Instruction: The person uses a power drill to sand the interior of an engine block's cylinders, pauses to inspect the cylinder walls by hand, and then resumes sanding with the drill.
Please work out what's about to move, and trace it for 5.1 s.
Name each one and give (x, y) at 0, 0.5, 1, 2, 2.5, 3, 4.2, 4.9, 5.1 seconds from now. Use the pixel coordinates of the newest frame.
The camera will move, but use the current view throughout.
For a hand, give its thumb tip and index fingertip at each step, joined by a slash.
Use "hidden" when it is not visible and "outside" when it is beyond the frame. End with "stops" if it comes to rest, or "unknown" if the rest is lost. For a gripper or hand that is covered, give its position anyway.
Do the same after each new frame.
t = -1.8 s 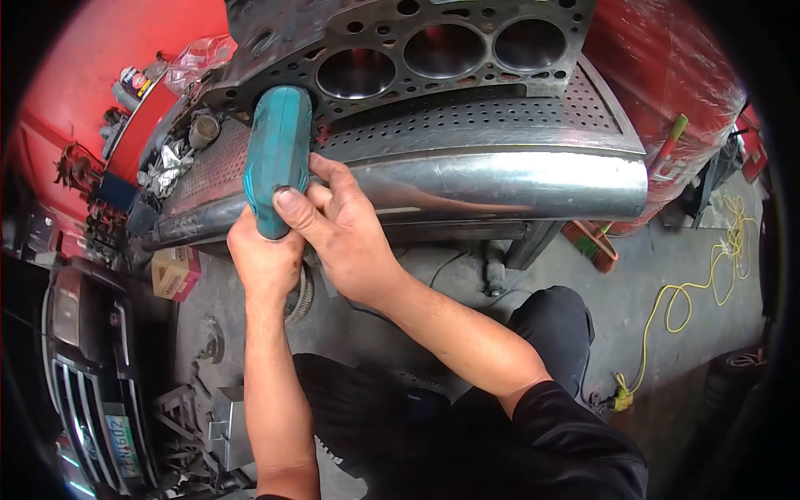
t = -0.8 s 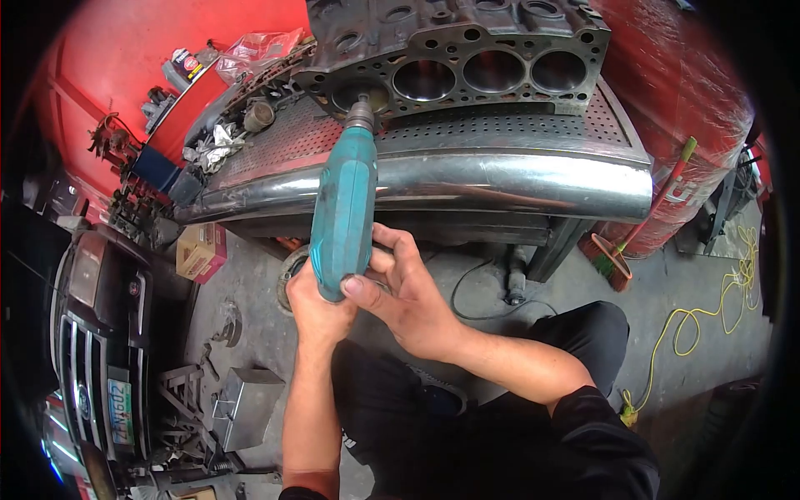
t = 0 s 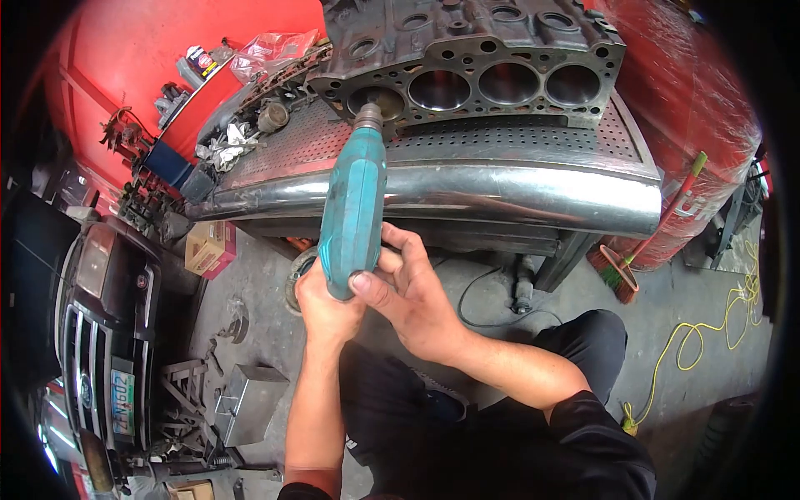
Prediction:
teal power drill with sanding attachment: (354, 206) (362, 164) (370, 151) (357, 211) (360, 247) (362, 203) (371, 143) (359, 230) (358, 244)
left hand: (365, 269)/(353, 254) (377, 220)/(361, 205) (382, 196)/(370, 183) (369, 274)/(351, 253) (367, 315)/(351, 294) (377, 264)/(359, 243) (370, 197)/(360, 179) (369, 291)/(352, 271) (370, 309)/(350, 283)
right hand: (355, 280)/(370, 229) (365, 213)/(381, 180) (391, 159)/(375, 163) (352, 276)/(374, 226) (354, 329)/(374, 269) (361, 263)/(380, 218) (391, 148)/(374, 152) (358, 297)/(376, 238) (356, 322)/(374, 254)

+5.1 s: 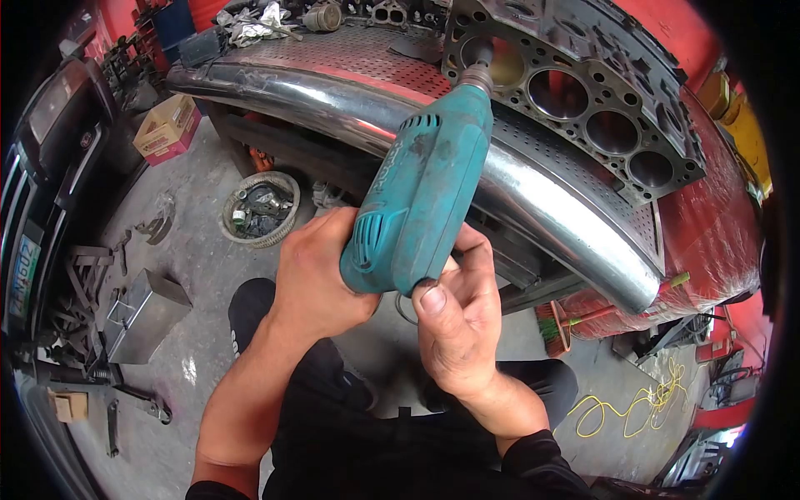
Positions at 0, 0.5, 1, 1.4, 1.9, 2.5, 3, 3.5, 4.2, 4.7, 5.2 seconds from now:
teal power drill with sanding attachment: (425, 190) (429, 176) (456, 120) (470, 100) (479, 93) (441, 173) (415, 208) (452, 140) (469, 102) (480, 95) (476, 95)
left hand: (381, 274)/(373, 232) (389, 259)/(377, 220) (421, 186)/(418, 150) (432, 160)/(424, 135) (443, 150)/(432, 127) (399, 236)/(392, 206) (382, 280)/(372, 244) (420, 206)/(417, 175) (443, 160)/(435, 144) (451, 149)/(433, 132) (444, 146)/(429, 131)
right hand: (414, 296)/(441, 212) (421, 266)/(447, 197) (490, 159)/(469, 137) (496, 127)/(480, 123) (525, 117)/(482, 102) (472, 238)/(452, 191) (418, 307)/(432, 223) (476, 182)/(467, 157) (508, 118)/(476, 109) (534, 118)/(486, 101) (533, 120)/(485, 100)

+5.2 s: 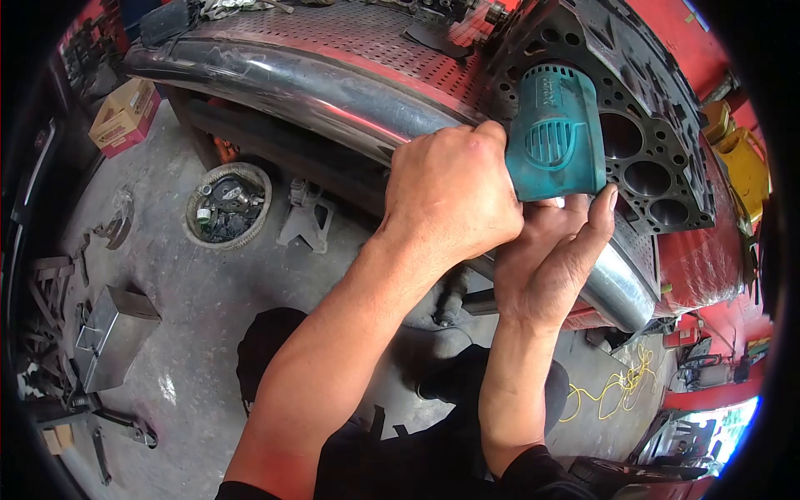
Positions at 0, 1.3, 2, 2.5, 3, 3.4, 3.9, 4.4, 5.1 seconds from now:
teal power drill with sanding attachment: (555, 134) (529, 206) (467, 435) (586, 433) (586, 431) (581, 431) (540, 429) (568, 442) (588, 427)
left hand: (501, 183)/(483, 160) (460, 260)/(463, 198) (407, 435)/(434, 408) (376, 368)/(380, 317) (383, 374)/(389, 344) (393, 398)/(393, 378) (388, 403)/(389, 390) (403, 395)/(401, 374) (426, 385)/(433, 363)
right hand: (624, 193)/(559, 140) (580, 297)/(542, 218) (481, 447)/(463, 405) (612, 433)/(611, 408) (612, 432)/(604, 410) (609, 441)/(601, 411) (598, 432)/(591, 408) (596, 431)/(593, 409) (607, 424)/(621, 406)

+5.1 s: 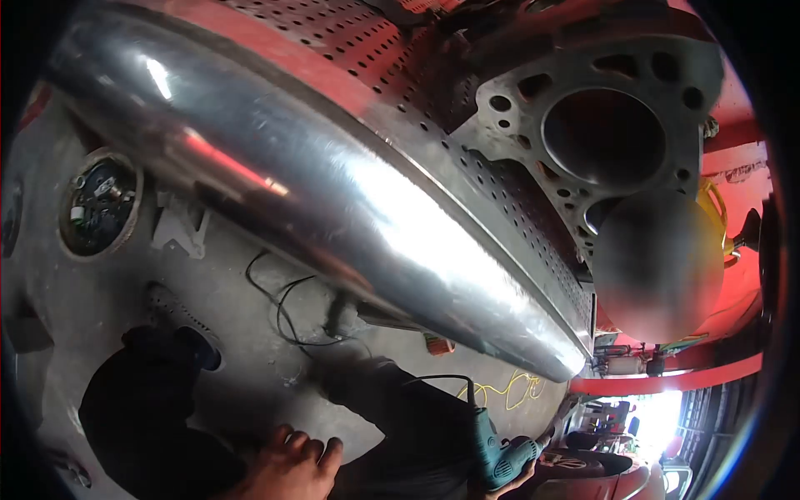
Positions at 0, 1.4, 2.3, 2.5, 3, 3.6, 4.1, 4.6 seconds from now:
left hand: (330, 469)/(334, 443) (555, 310)/(551, 182) (638, 332)/(597, 165) (596, 338)/(583, 178) (506, 189)/(564, 110) (327, 348)/(343, 315) (569, 253)/(623, 171) (532, 267)/(608, 192)
right hand: (527, 462)/(539, 438) (523, 465)/(512, 446) (518, 462)/(506, 439) (516, 465)/(504, 439) (517, 466)/(507, 440) (522, 463)/(509, 442) (529, 456)/(518, 434) (530, 459)/(518, 438)

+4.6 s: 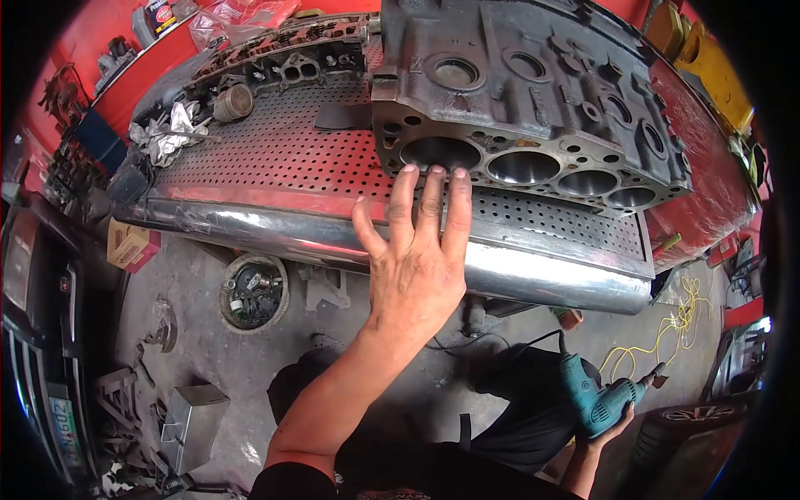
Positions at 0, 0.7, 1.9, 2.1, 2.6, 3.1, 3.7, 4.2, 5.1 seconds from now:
left hand: (448, 234)/(457, 175) (444, 228)/(466, 159) (441, 221)/(453, 152) (440, 225)/(446, 157) (441, 228)/(453, 154) (528, 262)/(560, 205) (493, 230)/(497, 172) (501, 237)/(510, 177) (565, 249)/(546, 172)

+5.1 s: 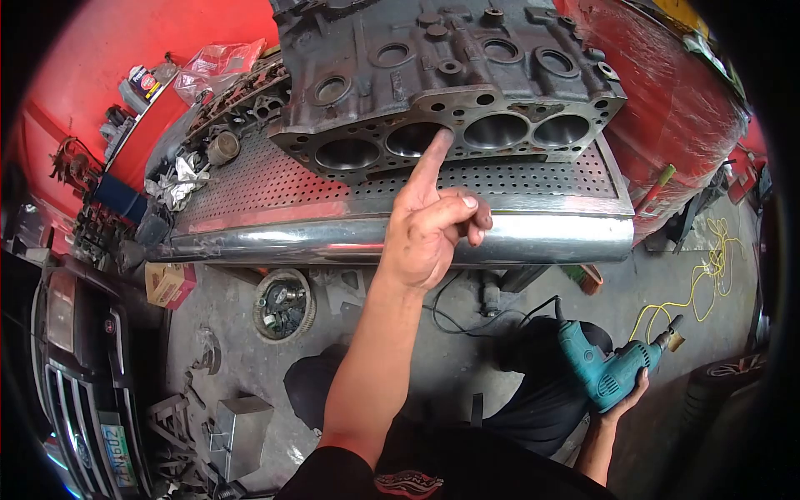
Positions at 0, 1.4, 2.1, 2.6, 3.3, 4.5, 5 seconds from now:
teal power drill with sanding attachment: (619, 372) (615, 372) (618, 375) (503, 387) (362, 320) (356, 296) (351, 296)
left hand: (466, 200)/(447, 136) (434, 214)/(422, 155) (384, 194)/(393, 149) (441, 426)/(416, 378) (356, 372)/(339, 350) (354, 352)/(340, 329) (354, 355)/(340, 334)
right hand: (648, 369)/(630, 347) (647, 370)/(630, 347) (647, 372)/(630, 349) (509, 392)/(494, 359) (341, 319)/(341, 309) (340, 300)/(339, 277) (338, 311)/(336, 281)

